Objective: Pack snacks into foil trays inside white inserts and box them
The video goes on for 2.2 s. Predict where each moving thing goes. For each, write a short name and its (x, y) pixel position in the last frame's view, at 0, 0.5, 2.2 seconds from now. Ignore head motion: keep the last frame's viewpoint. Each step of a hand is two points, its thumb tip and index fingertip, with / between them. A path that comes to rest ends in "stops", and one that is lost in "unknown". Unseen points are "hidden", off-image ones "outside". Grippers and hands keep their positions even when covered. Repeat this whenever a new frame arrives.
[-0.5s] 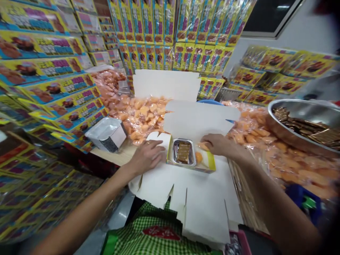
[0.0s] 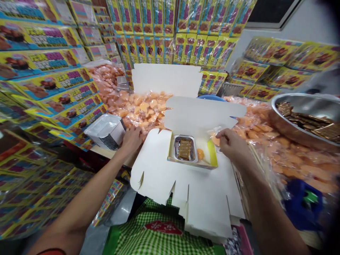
orange snack in clear wrapper: (209, 145) (202, 157) hidden
left hand: (143, 135)/(142, 133) (142, 134)/(139, 133) (177, 139)/(175, 128)
right hand: (223, 140)/(216, 138) (202, 146)/(200, 148) unknown

